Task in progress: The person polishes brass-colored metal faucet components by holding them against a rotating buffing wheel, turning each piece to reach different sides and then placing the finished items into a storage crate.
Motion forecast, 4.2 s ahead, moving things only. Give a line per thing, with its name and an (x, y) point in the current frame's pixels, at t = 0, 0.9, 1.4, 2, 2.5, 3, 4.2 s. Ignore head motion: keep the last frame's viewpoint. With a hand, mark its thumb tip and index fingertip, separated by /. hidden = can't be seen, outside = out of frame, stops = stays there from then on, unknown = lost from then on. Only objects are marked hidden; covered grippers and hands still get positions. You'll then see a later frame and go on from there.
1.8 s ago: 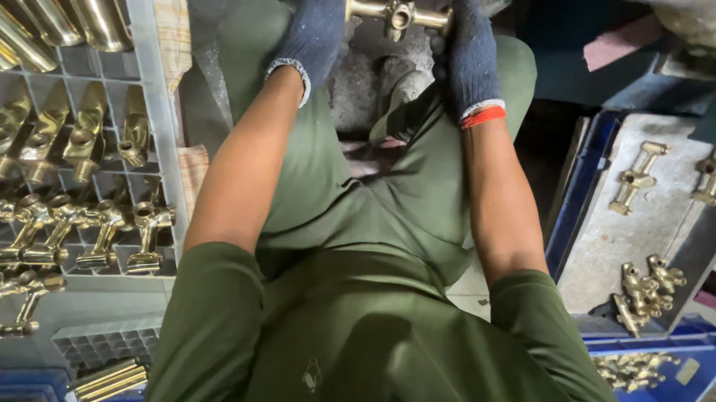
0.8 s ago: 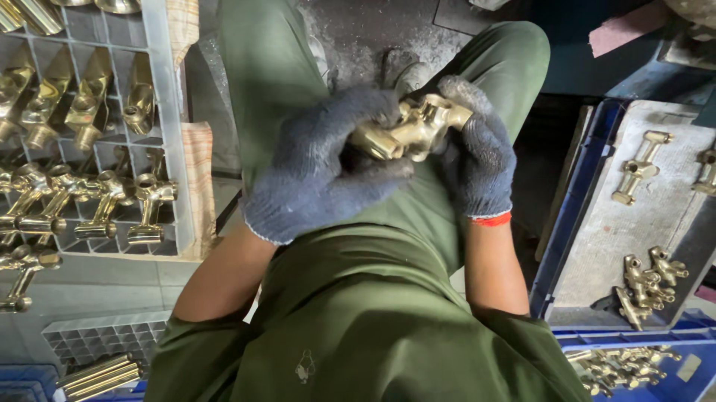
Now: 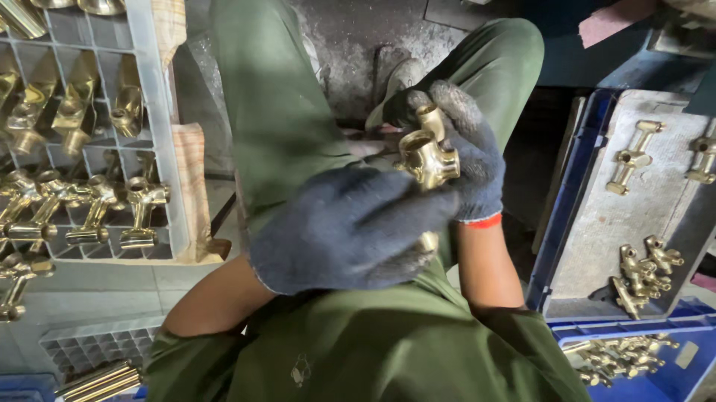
brass faucet mixer body: (427, 162) (410, 146) (373, 60) outside outside outside (363, 5)
left hand: (430, 249)/(450, 189) (365, 186)/(370, 150) (293, 76)/(301, 36) (312, 22)/(315, 26) (316, 21)/(313, 25) (315, 4)/(308, 13) outside
right hand: (462, 131)/(442, 89) (453, 140)/(469, 89) (440, 79)/(443, 42) outside outside outside unknown

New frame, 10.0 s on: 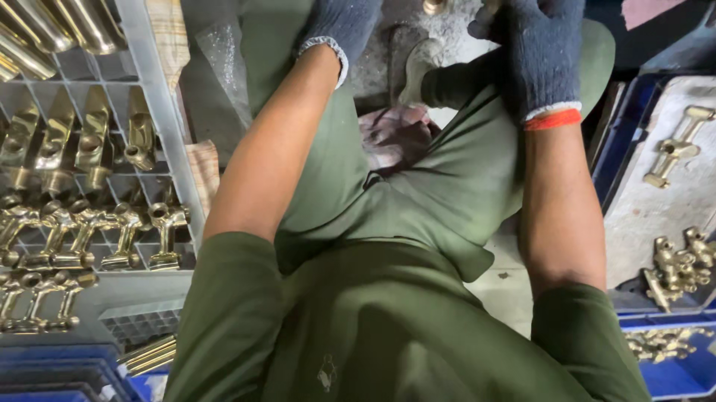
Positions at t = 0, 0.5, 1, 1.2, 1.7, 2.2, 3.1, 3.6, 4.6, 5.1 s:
brass faucet mixer body: (434, 3) (436, 3) (438, 3) (444, 14) outside outside outside outside outside outside
right hand: outside/(497, 6) outside (525, 4)/(519, 1) (511, 39)/outside outside outside/(462, 0) outside outside/(477, 3) outside outside/(481, 7)

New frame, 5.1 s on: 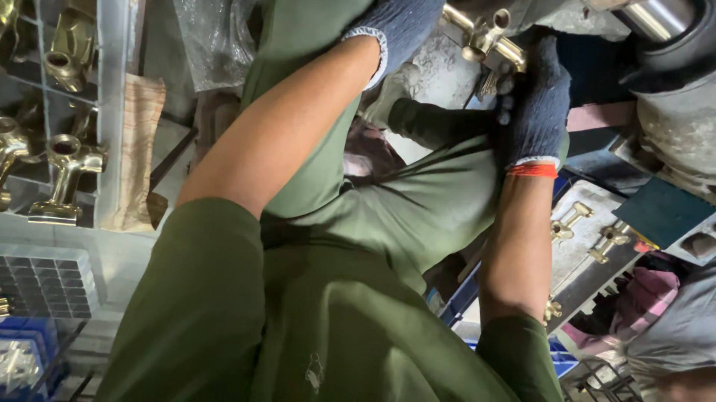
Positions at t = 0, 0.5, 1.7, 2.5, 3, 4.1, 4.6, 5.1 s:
brass faucet mixer body: (486, 36) (469, 71) (464, 26) (502, 57) (501, 135) (431, 33) (514, 59) (492, 96)
right hand: (550, 38)/(515, 70) (533, 85)/(504, 94) (521, 63)/(523, 56) (532, 80)/(533, 64) (529, 169)/(548, 126) (488, 63)/(478, 73) (537, 93)/(567, 57) (506, 117)/(526, 83)

